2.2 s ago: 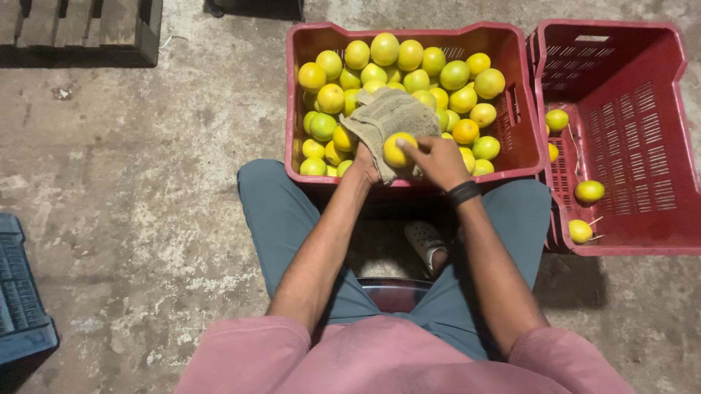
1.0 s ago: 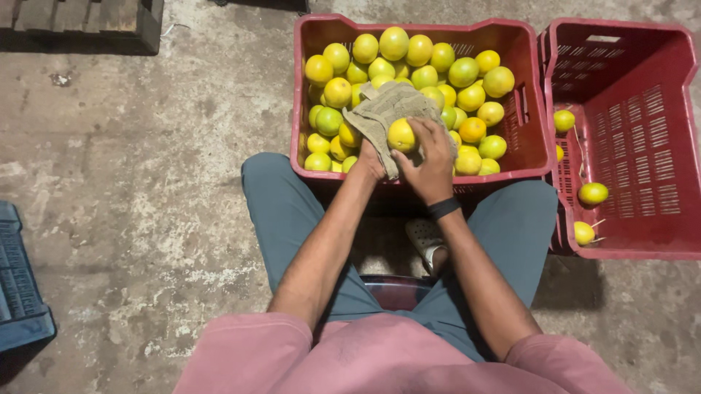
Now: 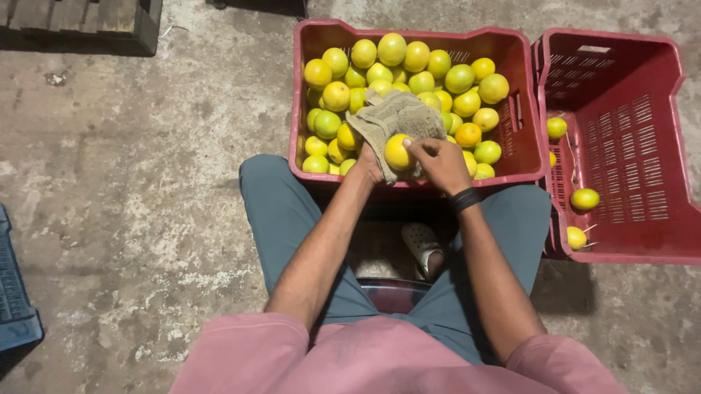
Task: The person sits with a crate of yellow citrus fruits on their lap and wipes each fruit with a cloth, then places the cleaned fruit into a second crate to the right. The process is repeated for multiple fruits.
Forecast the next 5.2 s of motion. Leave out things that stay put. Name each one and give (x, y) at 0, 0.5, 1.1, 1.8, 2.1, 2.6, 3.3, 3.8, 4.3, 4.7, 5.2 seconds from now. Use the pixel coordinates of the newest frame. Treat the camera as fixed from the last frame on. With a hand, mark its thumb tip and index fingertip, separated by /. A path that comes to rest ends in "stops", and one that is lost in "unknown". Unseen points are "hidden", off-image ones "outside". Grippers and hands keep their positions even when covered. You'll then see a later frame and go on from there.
yellow citrus fruit: (401, 151) (404, 143) (407, 143) (441, 162) (407, 145) (406, 157) (407, 140) (416, 142) (589, 152) hidden hidden
left hand: (387, 118)/(413, 120) (381, 117)/(408, 116) (383, 118)/(409, 116) (381, 119)/(410, 121) (377, 118)/(409, 119) (379, 116)/(413, 117) (377, 116)/(409, 116) (381, 118)/(410, 117) (374, 116)/(407, 114) stops
right hand: (408, 145)/(412, 150) (397, 158)/(408, 126) (401, 161)/(411, 126) (443, 170)/(447, 144) (408, 147)/(420, 125) (403, 160)/(408, 140) (400, 156)/(415, 123) (410, 160)/(422, 123) (593, 158)/(614, 157) (471, 133)/(479, 107) (459, 126)/(469, 111)

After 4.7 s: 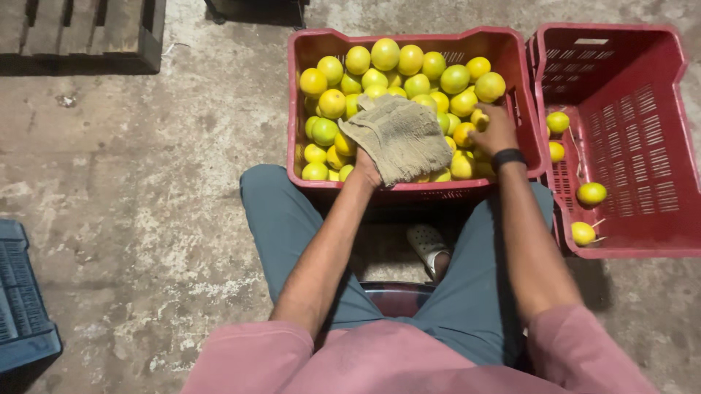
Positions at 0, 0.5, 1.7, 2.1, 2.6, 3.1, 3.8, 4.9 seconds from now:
orange-yellow citrus fruit: (464, 135) (463, 126) (400, 149) (398, 150) (397, 154) (404, 149) (409, 142) (392, 164)
right hand: (471, 133)/(479, 106) (458, 126)/(467, 111) (404, 160)/(410, 131) (409, 136)/(422, 147) (392, 164)/(401, 136) (409, 137)/(413, 128) (424, 146)/(413, 123) (391, 171)/(400, 149)

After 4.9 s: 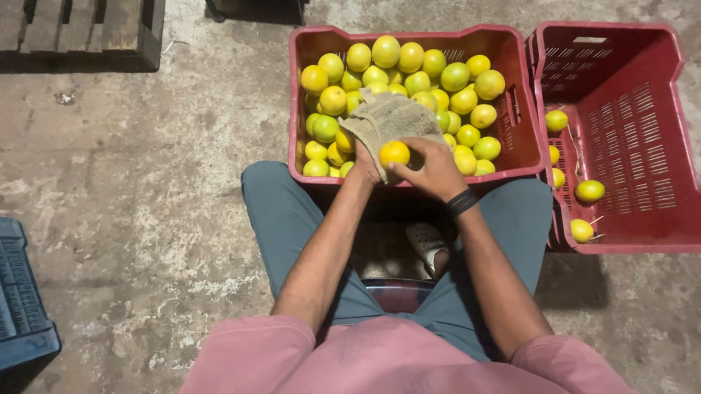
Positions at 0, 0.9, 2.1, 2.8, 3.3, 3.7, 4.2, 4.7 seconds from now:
orange-yellow citrus fruit: (394, 155) (396, 153) (400, 146) (392, 153) (447, 150) (570, 124) (551, 132) hidden
right hand: (392, 165)/(400, 144) (390, 152)/(397, 140) (394, 161)/(398, 129) (390, 158)/(392, 139) (452, 160)/(453, 135) (552, 133)/(557, 122) (446, 143)/(455, 145) (457, 177)/(458, 161)

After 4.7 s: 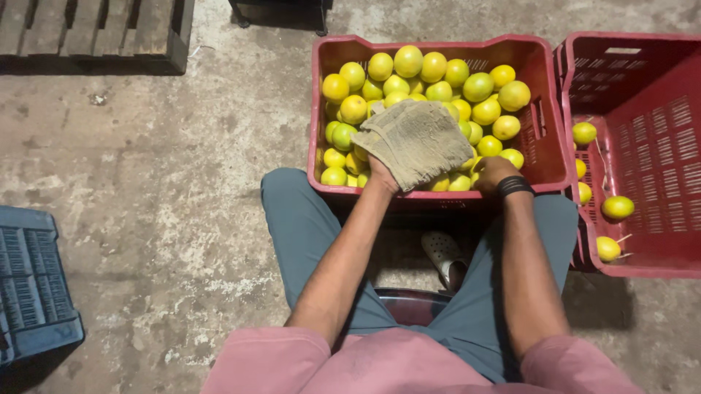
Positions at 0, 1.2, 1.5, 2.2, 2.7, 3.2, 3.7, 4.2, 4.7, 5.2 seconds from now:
pale yellow citrus fruit: (481, 173) (417, 155) (412, 151) (413, 153) (425, 149) (408, 171) (410, 153) (412, 161) (411, 164) (415, 141)
left hand: (373, 127)/(406, 115) (385, 123)/(423, 119) (386, 124)/(420, 120) (387, 123)/(422, 117) (384, 123)/(422, 117) (383, 121)/(417, 114) (381, 121)/(414, 114) (379, 122)/(413, 115) (380, 124)/(410, 116) (389, 126)/(423, 127)
right hand: (473, 188)/(475, 171) (436, 144)/(439, 135) (411, 166)/(423, 136) (415, 167)/(424, 137) (442, 143)/(441, 133) (411, 177)/(415, 158) (411, 169)/(422, 133) (419, 152)/(440, 129) (406, 166)/(415, 144) (416, 152)/(428, 124)

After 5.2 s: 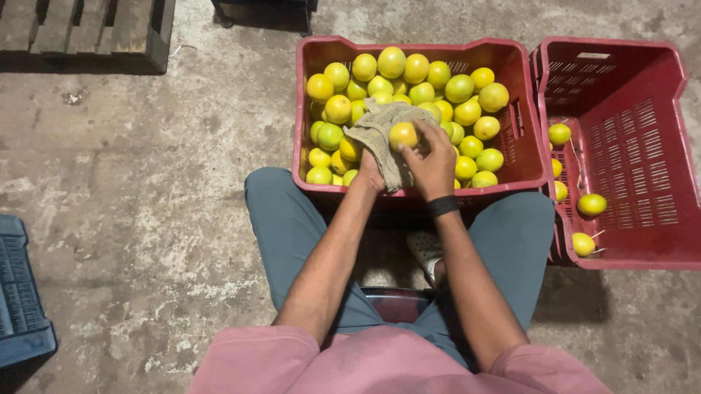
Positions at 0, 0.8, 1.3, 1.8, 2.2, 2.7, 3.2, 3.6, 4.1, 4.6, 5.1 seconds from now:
beige cloth: (389, 131) (389, 131) (390, 133) (392, 134) (394, 131) (398, 139) stops
pale yellow citrus fruit: (403, 136) (402, 141) (396, 151) (404, 142) (399, 143) (415, 178) (592, 149) hidden hidden hidden hidden
right hand: (402, 149)/(414, 122) (399, 160)/(415, 127) (404, 149)/(403, 142) (420, 124)/(421, 121) (395, 156)/(408, 131) (420, 181)/(420, 166) (606, 152)/(599, 148) (519, 141)/(525, 132) (453, 174)/(465, 162) (438, 180)/(445, 181) (454, 169)/(464, 158)

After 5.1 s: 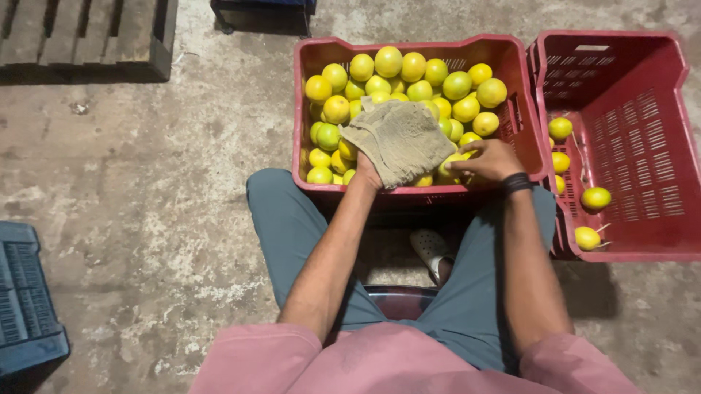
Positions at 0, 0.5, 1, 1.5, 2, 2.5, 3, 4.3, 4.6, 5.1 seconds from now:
beige cloth: (398, 140) (390, 137) stops
green-yellow citrus fruit: (455, 167) (417, 142) (399, 144) (399, 145) (396, 151) (391, 157) (401, 144) (400, 149) stops
right hand: (450, 166)/(461, 155) (416, 156)/(421, 124) (400, 160)/(405, 132) (403, 149)/(408, 132) (407, 150)/(409, 142) (394, 157)/(400, 150) (397, 161)/(409, 134) (400, 165)/(406, 133) (399, 165)/(405, 131) (397, 159)/(416, 135)

